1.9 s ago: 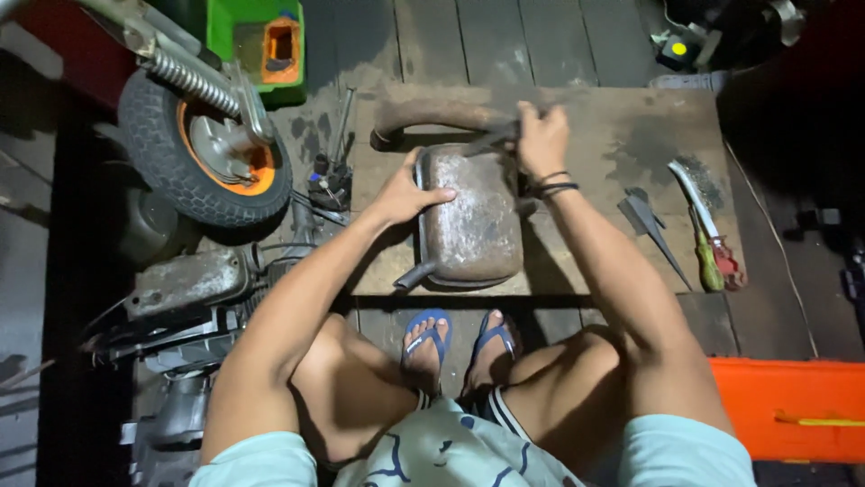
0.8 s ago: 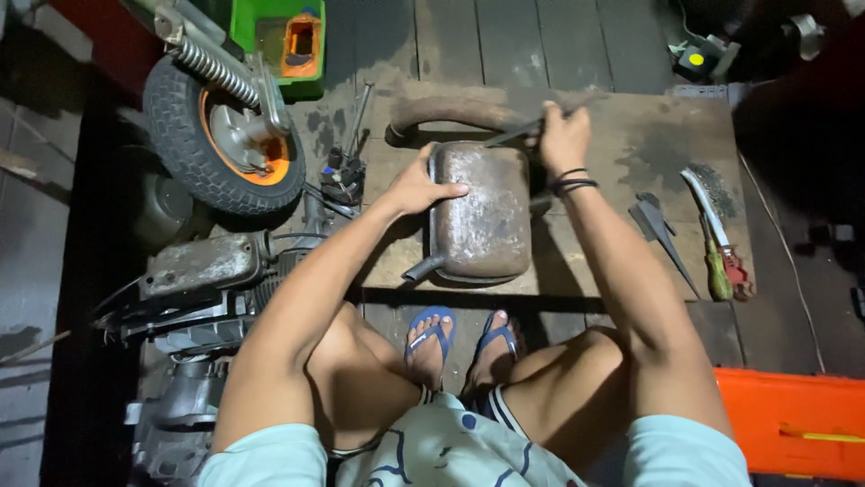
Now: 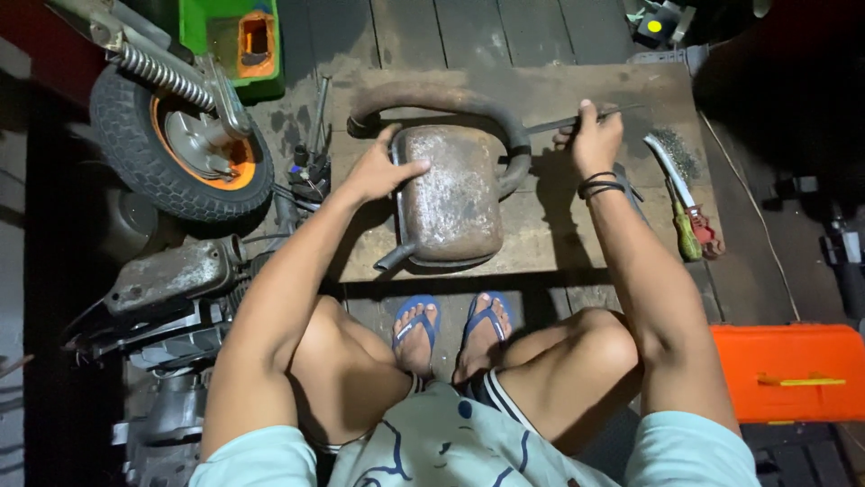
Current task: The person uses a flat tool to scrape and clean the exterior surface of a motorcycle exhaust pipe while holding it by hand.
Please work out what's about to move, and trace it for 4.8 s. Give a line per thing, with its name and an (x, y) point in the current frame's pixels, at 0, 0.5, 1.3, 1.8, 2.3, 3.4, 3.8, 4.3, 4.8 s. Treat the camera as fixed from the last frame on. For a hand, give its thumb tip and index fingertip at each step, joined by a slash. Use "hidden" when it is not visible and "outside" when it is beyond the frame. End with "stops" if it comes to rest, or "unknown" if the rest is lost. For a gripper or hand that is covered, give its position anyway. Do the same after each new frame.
flat metal file: (578, 120) (549, 141) (534, 133) (533, 127) (488, 121) (608, 136) (605, 135) (570, 128) (586, 123)
left hand: (429, 171)/(399, 130) (446, 160)/(427, 120) (440, 168)/(413, 121) (442, 169)/(415, 120) (384, 153)/(372, 133) (434, 242)/(449, 196) (417, 159)/(417, 116) (404, 165)/(390, 134) (367, 153)/(364, 130)
right hand: (576, 102)/(584, 110) (555, 129)/(554, 135) (542, 125)/(540, 132) (536, 117)/(534, 125) (498, 108)/(502, 111) (602, 126)/(600, 128) (596, 127)/(603, 126) (585, 138)/(568, 122) (582, 138)/(587, 132)

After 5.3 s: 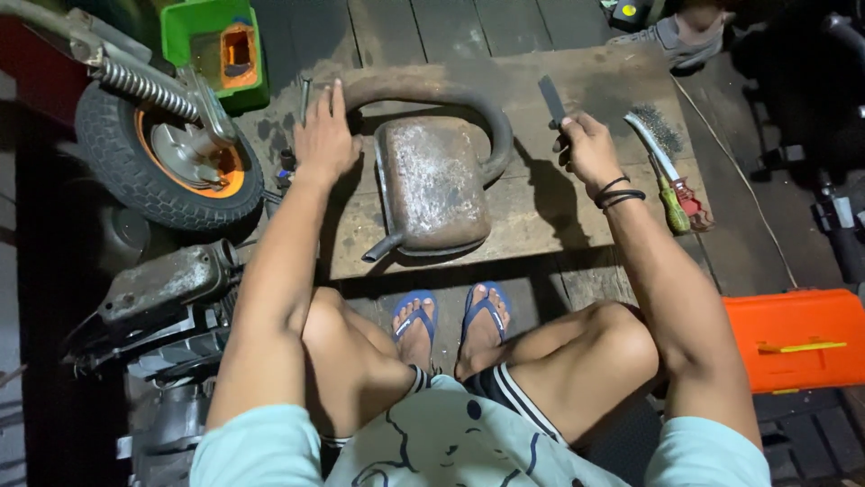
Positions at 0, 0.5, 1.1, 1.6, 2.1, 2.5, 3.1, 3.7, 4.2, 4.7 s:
flat metal file: (558, 111) (557, 122) (571, 128) (566, 174) (568, 183) (568, 183) (568, 183) (568, 183) (568, 183) hidden
dark wide-blade scraper: (607, 170) (607, 170) (607, 170) (607, 170) (615, 171) (629, 151) (415, 178) (403, 159) (423, 140) (480, 143)
left hand: (361, 136)/(335, 80) (355, 113)/(339, 86) (353, 123)/(339, 94) (351, 125)/(339, 96) stops
right hand: (567, 120)/(555, 133) (542, 132)/(561, 144) (565, 139)/(573, 128) (574, 190)/(583, 169) (607, 173)/(633, 165) (636, 156)/(643, 162) (444, 177)/(440, 165) (445, 154)/(441, 147) (446, 135)/(457, 137) (500, 142)/(502, 141)

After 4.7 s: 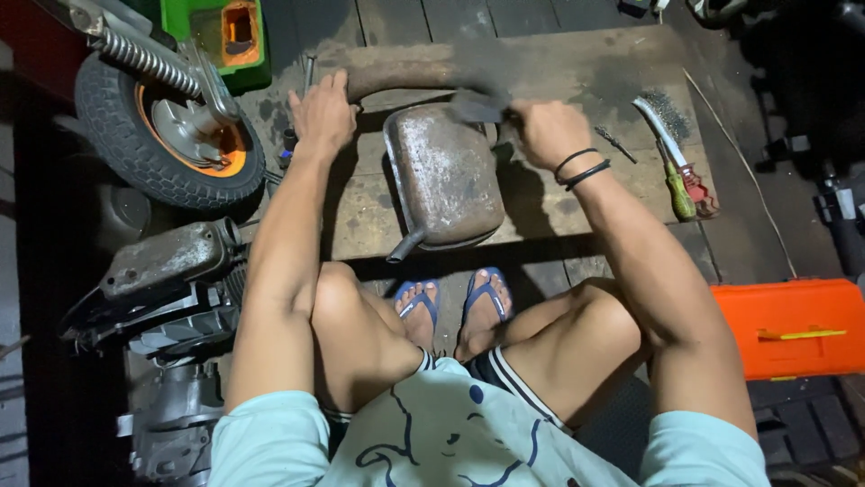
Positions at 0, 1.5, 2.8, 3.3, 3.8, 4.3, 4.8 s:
dark wide-blade scraper: (495, 111) (460, 129) (476, 140) (499, 138) (526, 124) (536, 127) (538, 159)
right hand: (510, 120)/(511, 119) (479, 133)/(480, 128) (504, 146)/(500, 136) (530, 150)/(529, 139) (552, 135)/(547, 132) (560, 140)/(564, 132) (547, 167)/(546, 159)

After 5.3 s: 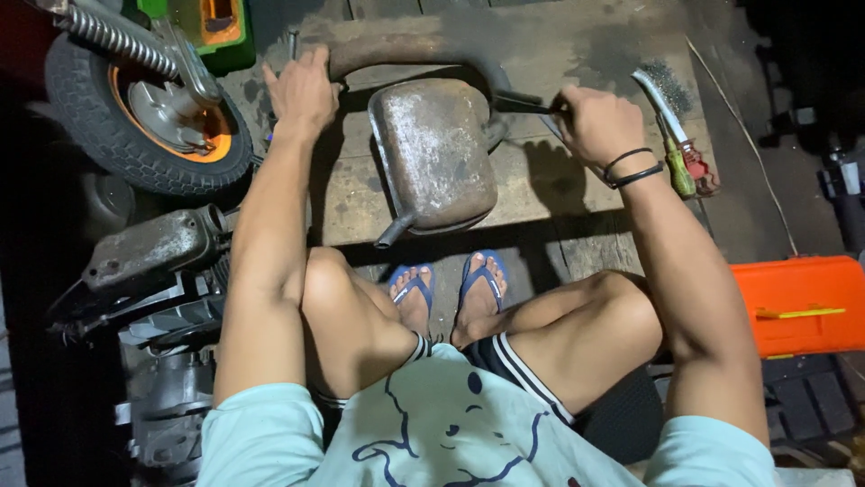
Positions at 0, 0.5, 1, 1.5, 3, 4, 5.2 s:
rusty exhaust muffler with curved pipe: (432, 141) (432, 141) (431, 141) (432, 142) (440, 101) stops
flat metal file: (554, 127) (554, 127) (554, 127) (577, 114) (527, 49) (514, 54) (496, 41)
dark wide-blade scraper: (535, 104) (568, 86) (634, 105) (635, 119) stops
left hand: (338, 86)/(324, 56) (341, 88)/(325, 54) (341, 87)/(324, 65) (382, 72)/(368, 39) (376, 47)/(362, 16) stops
right hand: (554, 110)/(567, 106) (584, 94)/(597, 98) (652, 123)/(660, 121) (578, 129)/(598, 133) (521, 142)/(507, 122) (549, 121)/(557, 133) (520, 100)/(506, 102)

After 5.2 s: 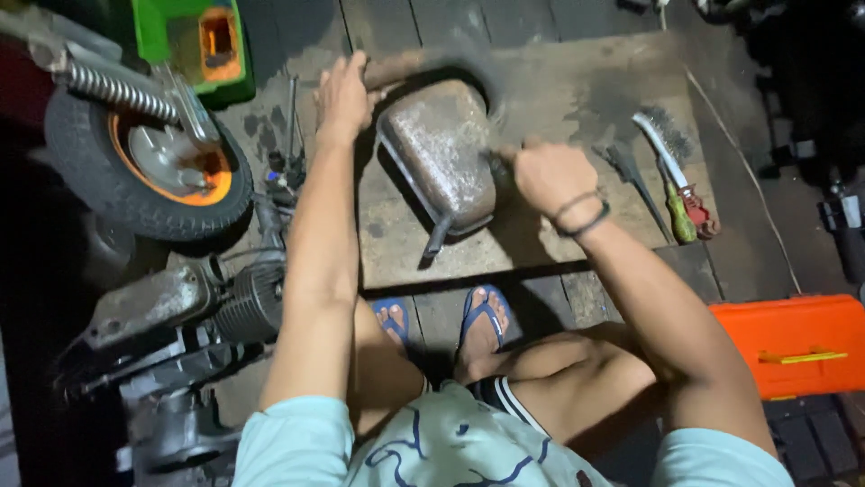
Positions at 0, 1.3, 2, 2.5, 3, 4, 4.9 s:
flat metal file: (496, 157) (496, 186) (498, 190) (498, 188) (494, 174) (495, 173) (489, 164)
left hand: (376, 94)/(367, 63) (356, 103)/(345, 66) stops
right hand: (520, 157)/(506, 155) (501, 199)/(486, 173) (501, 201)/(488, 180) (526, 198)/(493, 175) (518, 191)/(531, 201) (516, 188)/(533, 192) (511, 169)/(522, 185)

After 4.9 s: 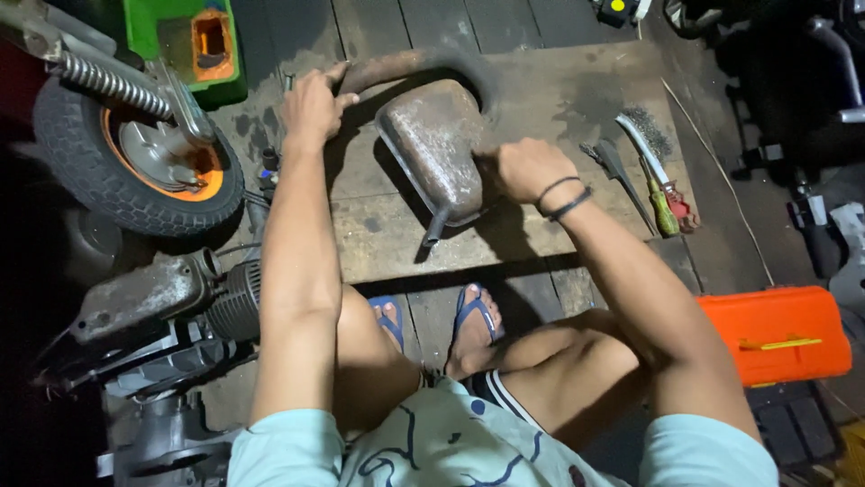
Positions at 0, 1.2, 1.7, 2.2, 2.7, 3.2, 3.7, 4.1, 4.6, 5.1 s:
flat metal file: (484, 158) (476, 171) (474, 175) (473, 175) (472, 165) (473, 171) (482, 173) (479, 170) (474, 167) (471, 162)
right hand: (505, 163)/(515, 179) (505, 175)/(478, 166) (499, 177)/(472, 167) (479, 182)/(482, 179) (475, 171)/(473, 164) (472, 176)/(464, 167) (511, 184)/(491, 166) (497, 178)/(491, 169) (488, 170)/(479, 164) (485, 164)/(475, 157)

